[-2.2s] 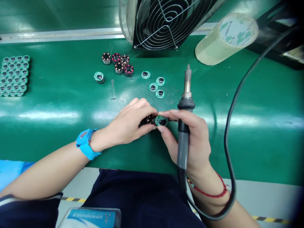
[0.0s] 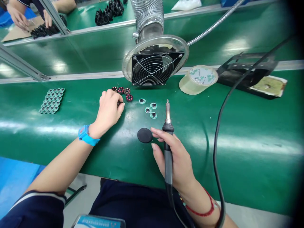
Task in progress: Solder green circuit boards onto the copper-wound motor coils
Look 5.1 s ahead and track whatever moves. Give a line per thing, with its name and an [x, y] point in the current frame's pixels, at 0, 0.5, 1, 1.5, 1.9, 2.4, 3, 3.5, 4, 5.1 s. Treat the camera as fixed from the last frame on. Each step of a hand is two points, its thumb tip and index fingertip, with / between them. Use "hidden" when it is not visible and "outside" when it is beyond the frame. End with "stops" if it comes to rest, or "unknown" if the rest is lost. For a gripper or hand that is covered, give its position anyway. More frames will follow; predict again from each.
soldering iron: [168, 138] [166, 138] [167, 139] [175, 138] [165, 139] [169, 135] [168, 131] [175, 133] [178, 134] [163, 132]
round green circuit board: [116, 113] [107, 107] stops
copper-wound motor coil: [128, 105] [131, 110] [152, 139] [156, 138] [150, 138] [154, 135] [148, 134] [148, 134] hidden [143, 134]
round green circuit board: [142, 101] [142, 101] [142, 101] [142, 101] [142, 101] [142, 101] [142, 101] [147, 105] [159, 132] [147, 133]
left hand: [121, 104]/[120, 102] [133, 114]/[130, 111] [151, 136]/[143, 142] [138, 123]/[137, 134] [146, 131]/[140, 136] [147, 135]/[138, 141] [139, 115]/[140, 116] [146, 106]/[146, 104] [162, 132]/[151, 135] [141, 133]/[142, 135]
right hand: [155, 145]/[153, 131] [152, 143]/[152, 130] [152, 143]/[152, 132] [153, 143]/[161, 132] [149, 143]/[147, 133] [152, 140]/[156, 129] [158, 140]/[157, 124] [162, 138]/[164, 124] [155, 139]/[164, 124] [152, 140]/[152, 122]

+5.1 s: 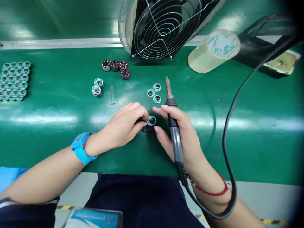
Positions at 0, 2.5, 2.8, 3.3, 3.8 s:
soldering iron: [173, 119] hidden [166, 123] [165, 123] [168, 131]

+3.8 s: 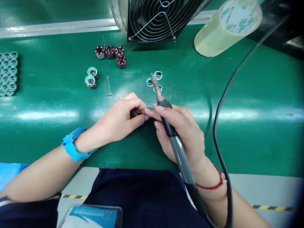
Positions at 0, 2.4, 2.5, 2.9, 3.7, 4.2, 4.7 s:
soldering iron: [169, 123] hidden [206, 123] [159, 116] [170, 117] [170, 116] [176, 121]
left hand: [145, 115]/[145, 118] [137, 113]/[138, 118] [137, 114]/[138, 118] [137, 113]/[137, 118] [141, 115]/[142, 119] [138, 118]/[140, 118] [147, 116]/[149, 119]

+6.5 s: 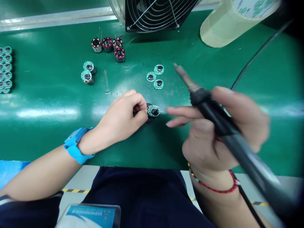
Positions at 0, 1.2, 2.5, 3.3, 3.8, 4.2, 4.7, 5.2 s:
soldering iron: [218, 119] [182, 113] [179, 119] [152, 116] [178, 110] [180, 108] [198, 109] [183, 118]
copper-wound motor coil: hidden [146, 112] [149, 118] [110, 96] [92, 87] stops
round green circuit board: [153, 111] [160, 114] [155, 118] [111, 93] [91, 82] stops
copper-wound motor coil: [96, 45] [96, 45] [96, 45] [96, 45] [92, 45] [145, 100] [168, 109] [160, 115]
left hand: [139, 111]/[142, 116] [150, 116]/[146, 116] [152, 110]/[165, 113] [111, 86]/[112, 89] [96, 52]/[93, 45] [153, 107]/[138, 106] [151, 109]/[145, 121] [146, 102]/[137, 113]
right hand: [193, 121]/[200, 95] [158, 121]/[167, 101] [154, 123]/[153, 108] [144, 121]/[136, 109] [159, 116]/[160, 98] [151, 118]/[161, 96] [162, 118]/[181, 94] [163, 122]/[159, 109]

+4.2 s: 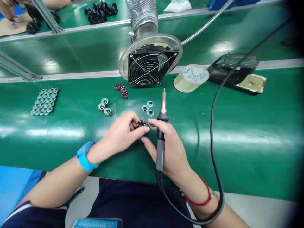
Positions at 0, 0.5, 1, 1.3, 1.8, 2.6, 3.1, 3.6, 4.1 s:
soldering iron: [161, 130] [169, 131] [164, 136] [158, 131] [173, 122] [178, 124] [155, 129] [163, 129] [156, 127]
copper-wound motor coil: [142, 124] [155, 130] [151, 134] [147, 128] [144, 128] [144, 128] [140, 128] stops
round green circuit board: [145, 108] [145, 108] [145, 108] [145, 108] [146, 108] [162, 123] [145, 128] stops
left hand: [146, 129]/[137, 128] [145, 130]/[142, 138] [142, 125]/[137, 132] [124, 109]/[122, 115] [146, 109]/[146, 106] [141, 131]/[146, 127] [136, 130]/[139, 126] [142, 128]/[143, 130] [141, 128]/[142, 130]
right hand: [146, 136]/[149, 122] [153, 136]/[157, 122] [154, 139]/[148, 130] [149, 132]/[145, 123] [162, 127]/[163, 114] [161, 130]/[168, 113] [148, 133]/[142, 120] [151, 133]/[148, 116] [148, 127]/[144, 119]

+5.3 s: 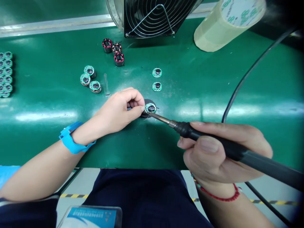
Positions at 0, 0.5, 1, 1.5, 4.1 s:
soldering iron: hidden hidden [244, 62] [163, 109] [215, 106]

